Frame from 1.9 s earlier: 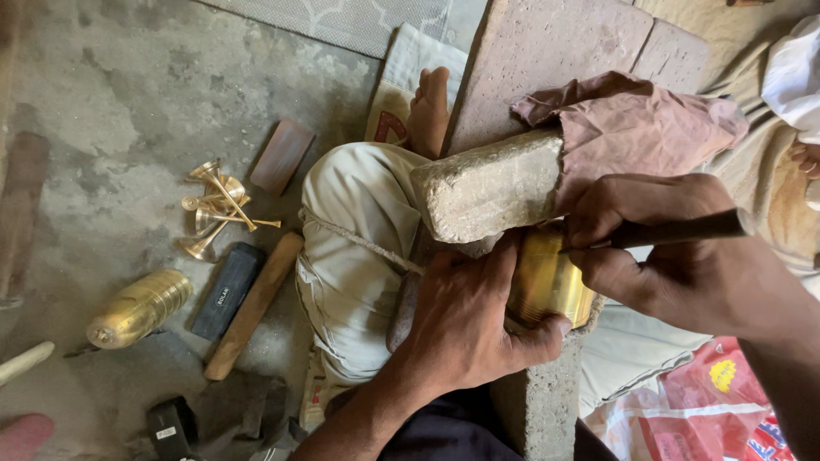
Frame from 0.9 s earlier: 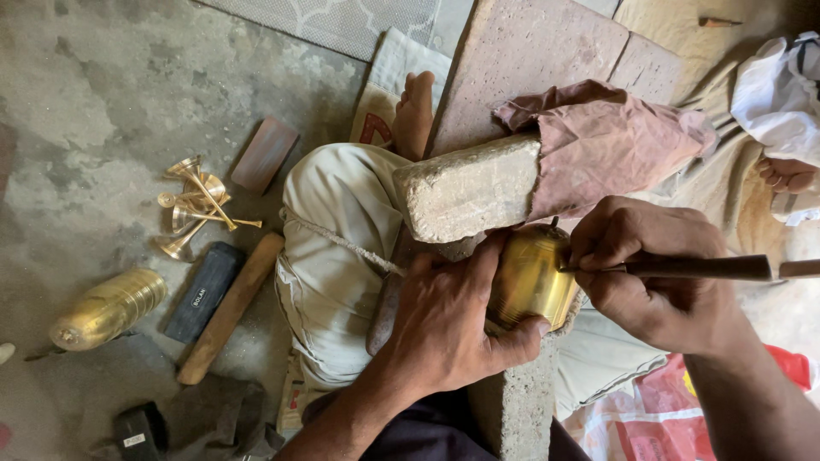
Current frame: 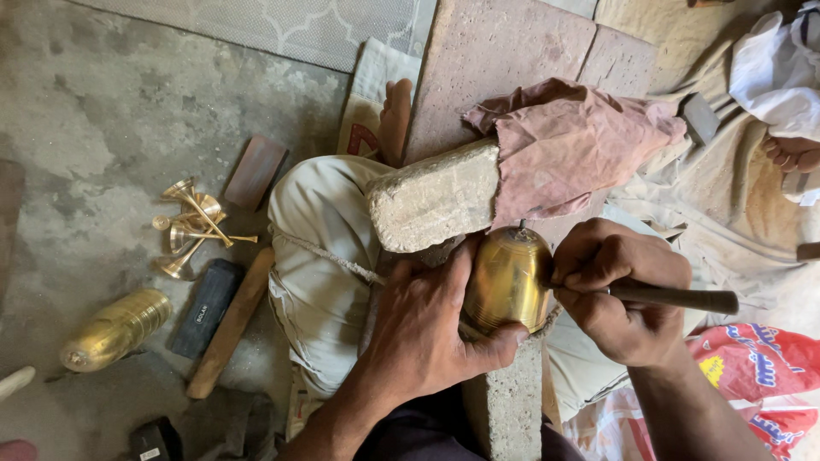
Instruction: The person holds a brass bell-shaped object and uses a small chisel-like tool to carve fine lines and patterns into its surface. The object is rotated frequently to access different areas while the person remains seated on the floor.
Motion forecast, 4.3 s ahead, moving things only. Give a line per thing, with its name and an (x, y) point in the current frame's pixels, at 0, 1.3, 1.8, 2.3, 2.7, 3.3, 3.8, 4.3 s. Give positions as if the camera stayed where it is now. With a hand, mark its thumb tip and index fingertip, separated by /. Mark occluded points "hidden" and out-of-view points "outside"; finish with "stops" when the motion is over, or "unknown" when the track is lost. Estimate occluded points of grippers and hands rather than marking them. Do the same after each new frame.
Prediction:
wooden-handled engraving chisel: (643, 295) (623, 324) (641, 290) (631, 258) (632, 260) (636, 266) (635, 275) (635, 282)
left hand: (516, 338)/(464, 242) (519, 336)/(468, 234) (535, 338)/(475, 243) (533, 333)/(477, 245) (537, 335)/(477, 245) stops
right hand: (564, 286)/(585, 289) (567, 316)/(581, 315) (580, 292)/(591, 280) (565, 274)/(567, 270) (567, 277)/(582, 275) (566, 279)/(584, 276) (576, 282)/(587, 278) (574, 285)/(588, 284)

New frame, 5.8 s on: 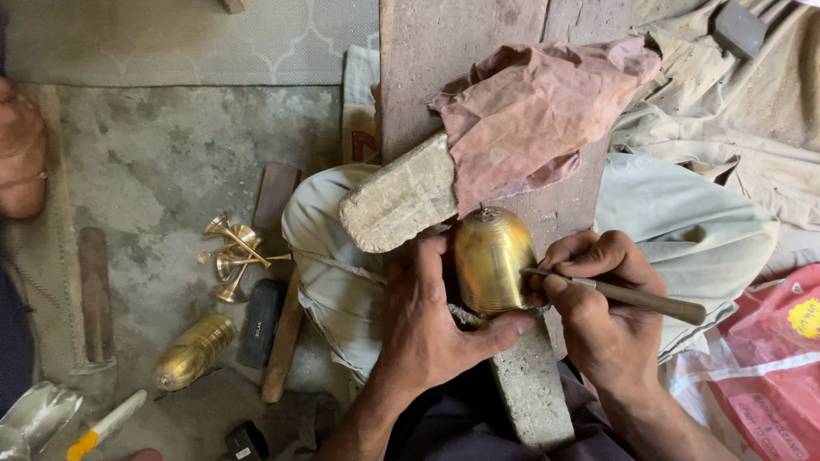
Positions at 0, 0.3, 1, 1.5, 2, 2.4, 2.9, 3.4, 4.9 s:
wooden-handled engraving chisel: (615, 293) (611, 296) (603, 332) (589, 347) (547, 326) (533, 318) (566, 319) (614, 302) (620, 267)
left hand: (531, 326)/(456, 243) (529, 325)/(456, 244) (519, 324)/(453, 241) (519, 328)/(451, 247) (519, 321)/(447, 236) (515, 326)/(450, 239) (515, 320)/(450, 234) (521, 323)/(454, 243) (499, 308)/(440, 209)
right hand: (559, 284)/(572, 278) (553, 278)/(568, 276) (549, 301)/(567, 304) (530, 309)/(546, 314) (487, 301)/(517, 285) (475, 290)/(499, 276) (503, 300)/(524, 291) (554, 294)/(569, 294) (595, 264)/(561, 244)

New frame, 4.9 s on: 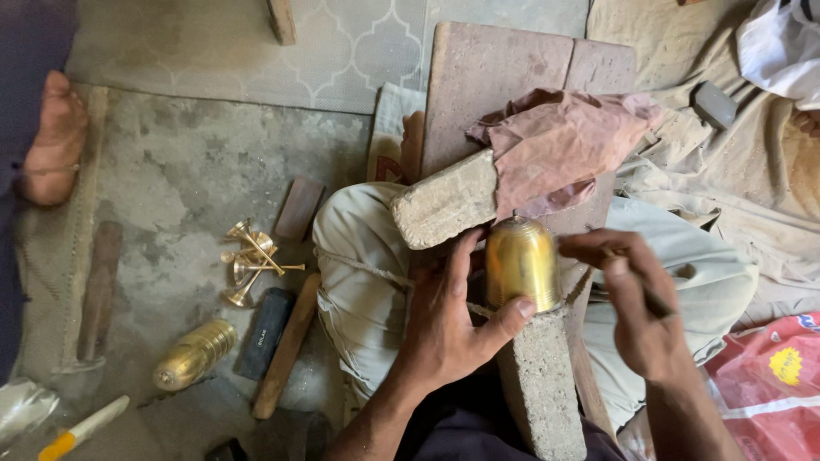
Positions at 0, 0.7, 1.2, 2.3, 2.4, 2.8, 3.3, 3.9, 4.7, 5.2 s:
wooden-handled engraving chisel: (635, 278) (622, 251) (616, 252) (618, 280) (617, 285) (617, 304) (622, 279) (595, 206) (604, 201) (623, 220)
left hand: (535, 307)/(480, 222) (550, 319)/(489, 224) (553, 325)/(491, 220) (556, 321)/(487, 210) (554, 320)/(487, 210) (551, 320)/(488, 209) (538, 313)/(483, 220) (523, 304)/(487, 210) stops
right hand: (615, 274)/(582, 259) (567, 256)/(576, 247) (562, 264)/(574, 251) (560, 280)/(572, 276) (562, 283)/(573, 279) (566, 299)/(575, 295) (579, 293)/(581, 277) (548, 233)/(556, 234) (561, 232)/(560, 232) (575, 245)/(579, 246)

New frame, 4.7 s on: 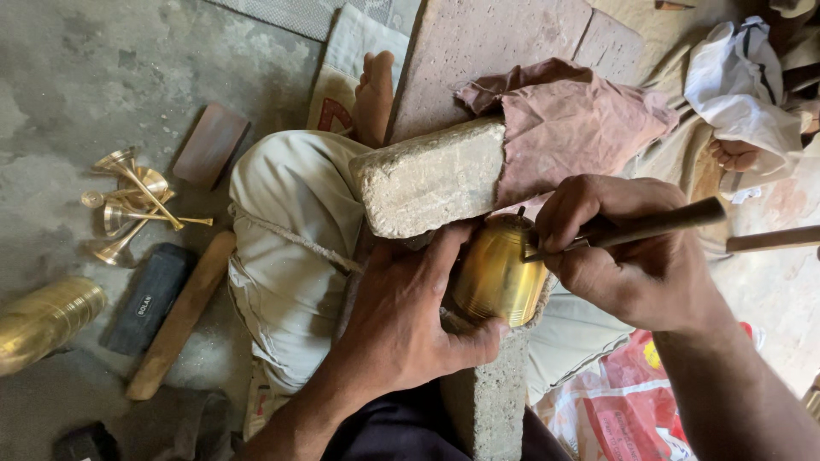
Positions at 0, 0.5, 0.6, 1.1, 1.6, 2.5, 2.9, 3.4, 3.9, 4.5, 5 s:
wooden-handled engraving chisel: (627, 232) (636, 254) (636, 262) (632, 285) (637, 290) (623, 302) (616, 315) (608, 291) (614, 284) (614, 288) (609, 323)
left hand: (497, 327)/(471, 224) (498, 329)/(472, 216) (497, 331)/(473, 215) (500, 336)/(469, 221) (500, 338)/(470, 222) (499, 340)/(461, 225) (498, 341)/(463, 230) (530, 345)/(459, 221) (548, 334)/(474, 222) (540, 329)/(476, 227) (543, 324)/(478, 230)
right hand: (565, 258)/(563, 257) (573, 272)/(577, 274) (574, 277)/(576, 272) (569, 290)/(581, 284) (570, 290)/(584, 285) (561, 303)/(581, 299) (559, 316)/(576, 312) (568, 297)/(570, 282) (568, 267)/(570, 257) (562, 268)/(568, 268) (546, 297)/(562, 298)

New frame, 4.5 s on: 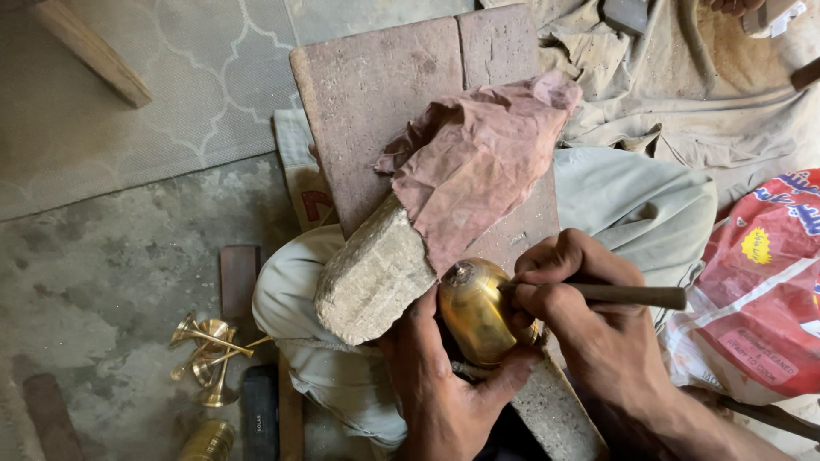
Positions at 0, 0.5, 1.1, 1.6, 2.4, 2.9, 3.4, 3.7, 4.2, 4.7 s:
wooden-handled engraving chisel: (593, 293) (598, 335) (591, 369) (575, 393) (582, 404) (637, 301) (596, 327) (598, 341) (591, 366) (592, 373)
left hand: (537, 358)/(438, 280) (537, 353)/(441, 283) (524, 344)/(436, 280) (520, 353)/(435, 276) (520, 360)/(429, 281) (520, 365)/(436, 276) (522, 358)/(443, 276) (524, 358)/(445, 277) (514, 363)/(441, 272) (516, 361)/(443, 272)
right hand: (533, 292)/(539, 288) (528, 327)/(543, 323) (526, 334)/(543, 331) (512, 355)/(526, 349) (513, 388)/(519, 369) (582, 304)/(582, 291) (534, 315)/(548, 306) (530, 321)/(547, 315) (524, 340)/(539, 327) (522, 343)/(539, 332)

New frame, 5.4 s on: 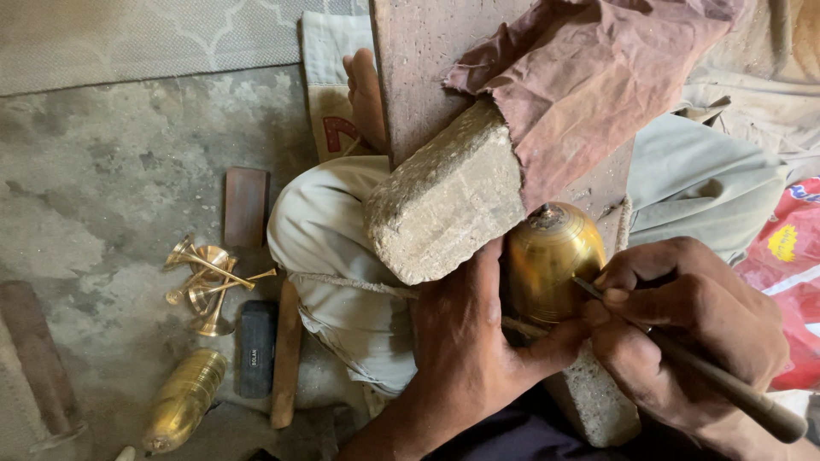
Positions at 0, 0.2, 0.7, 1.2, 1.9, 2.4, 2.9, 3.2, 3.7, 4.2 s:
brass bell-shaped cup: (555, 262) (556, 262) (562, 262) (565, 265) (563, 264) (559, 258) (562, 247) (549, 246) (556, 258) (552, 248)
wooden-handled engraving chisel: (689, 356) (693, 358) (665, 381) (637, 392) (638, 392) (656, 389) (761, 186) (708, 156) (717, 190) (710, 178)
left hand: (587, 334)/(507, 217) (589, 333)/(509, 222) (587, 326)/(508, 217) (589, 328)/(508, 211) (583, 334)/(501, 201) (585, 331)/(495, 206) (563, 313)/(493, 202) (588, 302)/(494, 204) (607, 316)/(512, 220) (594, 304)/(501, 207)
right hand: (601, 316)/(626, 300) (603, 323)/(629, 306) (601, 331)/(634, 324) (586, 319)/(618, 323) (563, 337)/(591, 321) (573, 340)/(598, 334) (666, 221)/(667, 191) (616, 212)/(620, 191) (640, 272)/(604, 220) (633, 255)/(609, 218)

